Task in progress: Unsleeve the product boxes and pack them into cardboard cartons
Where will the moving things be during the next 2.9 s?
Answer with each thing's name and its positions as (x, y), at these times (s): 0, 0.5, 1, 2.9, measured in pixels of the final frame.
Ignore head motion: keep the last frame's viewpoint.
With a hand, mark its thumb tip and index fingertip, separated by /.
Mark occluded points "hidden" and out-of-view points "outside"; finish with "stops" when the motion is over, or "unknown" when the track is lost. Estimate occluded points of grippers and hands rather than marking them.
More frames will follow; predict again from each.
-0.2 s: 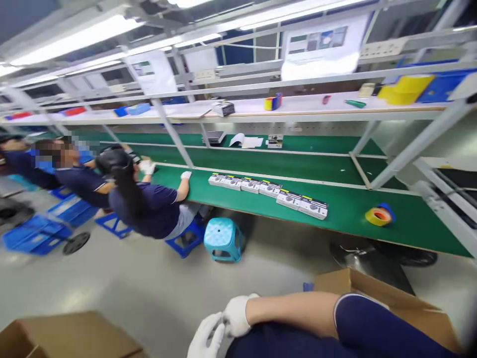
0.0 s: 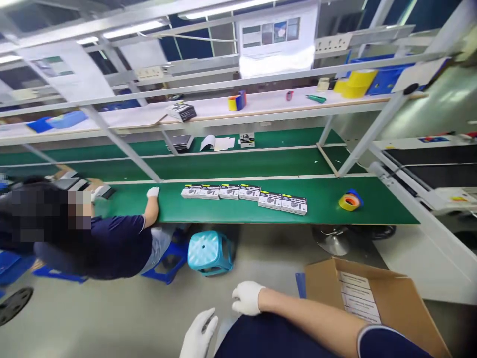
black and white product box: (250, 193) (250, 193) (248, 192) (271, 205)
black and white product box: (294, 205) (294, 205) (294, 205) (297, 188)
left hand: (213, 318)/(216, 312) (238, 215)/(238, 215) (257, 203)/(264, 189) (268, 188)/(266, 194)
right hand: (233, 305)/(235, 303) (264, 243)/(262, 246) (296, 211)/(301, 210) (305, 184)/(305, 188)

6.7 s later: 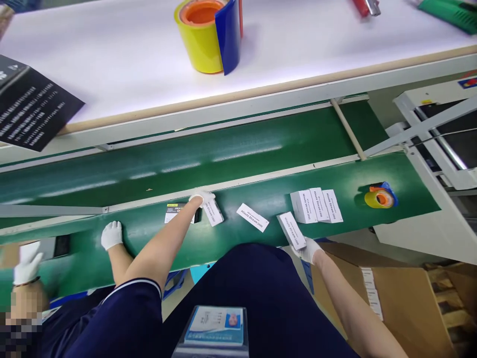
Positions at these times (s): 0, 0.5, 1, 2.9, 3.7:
black and white product box: hidden (247, 232) (246, 226) (288, 214) (288, 208)
black and white product box: (253, 217) (252, 219) (253, 222) (319, 206) (328, 206)
black and white product box: (291, 231) (261, 208) (281, 209) (297, 208) (295, 204)
black and white product box: (332, 206) (332, 206) (332, 206) (327, 204) (326, 195)
black and white product box: (180, 213) (180, 213) (180, 213) (253, 217) (246, 208)
right hand: (299, 236)/(293, 233) (266, 201)/(267, 201) (281, 212)/(290, 207) (323, 194)/(320, 195) (320, 197)/(324, 189)

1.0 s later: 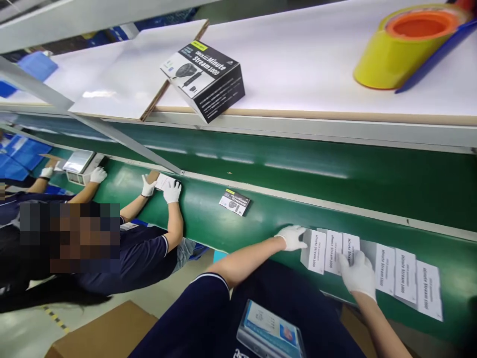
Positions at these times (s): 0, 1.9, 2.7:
black and white product box: (315, 251) (325, 248) (324, 237)
black and white product box: (333, 253) (330, 246) (328, 239)
black and white product box: (384, 268) (381, 263) (383, 256)
black and white product box: (405, 276) (395, 266) (397, 260)
black and white product box: (429, 289) (421, 279) (427, 268)
black and white product box: (235, 202) (303, 239) (301, 227)
left hand: (304, 243)/(304, 229) (311, 236)/(304, 232) (322, 240)/(311, 228)
right hand: (343, 253)/(355, 253) (420, 263)/(409, 262) (415, 266)/(423, 258)

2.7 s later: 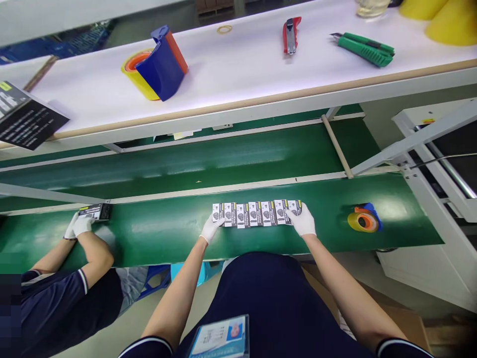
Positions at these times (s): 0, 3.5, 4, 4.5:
black and white product box: (230, 215) (234, 223) (235, 221) (310, 256)
black and white product box: (241, 215) (246, 224) (245, 221) (307, 260)
black and white product box: (254, 214) (258, 224) (258, 222) (329, 286)
black and white product box: (267, 213) (271, 224) (270, 222) (356, 317)
black and white product box: (280, 212) (283, 225) (280, 224) (351, 321)
black and white product box: (294, 210) (296, 225) (292, 225) (374, 351)
black and white product box: (217, 214) (223, 222) (222, 220) (281, 224)
right hand: (287, 211)/(294, 204) (300, 209)/(294, 220) (288, 215)/(288, 217) unknown

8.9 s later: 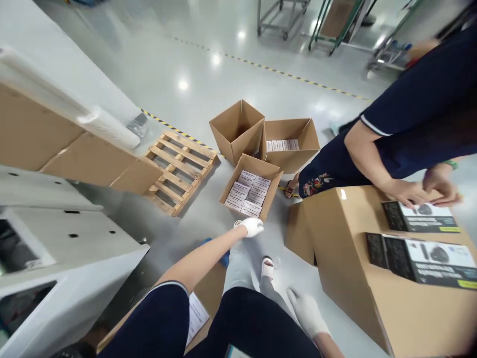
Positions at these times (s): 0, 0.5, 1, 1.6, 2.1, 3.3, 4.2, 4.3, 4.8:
black and white product box with flip lid: hidden (256, 202) (260, 194) (291, 298) outside outside outside outside outside
left hand: (266, 231)/(264, 227) (257, 209)/(259, 203) (258, 199)/(259, 194) (309, 265)/(311, 252) outside/(432, 354) outside outside outside outside

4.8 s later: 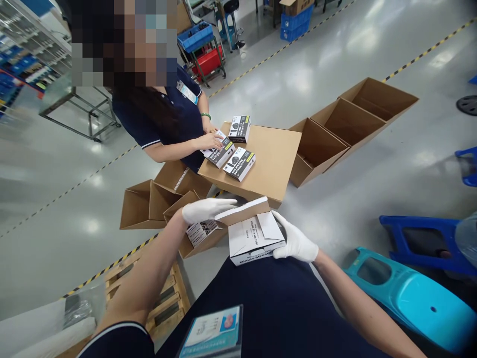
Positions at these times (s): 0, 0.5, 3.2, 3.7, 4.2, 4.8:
black and white product box with flip lid: (255, 237) (244, 228) (254, 245) (254, 235) (253, 232) (253, 237)
left hand: (231, 222)/(237, 210) (226, 215)/(226, 215) (253, 261)/(253, 248) (258, 254)/(265, 239) (240, 227)/(234, 213) (234, 229)/(244, 226)
right hand: (275, 256)/(268, 209) (255, 226)/(258, 201) unknown

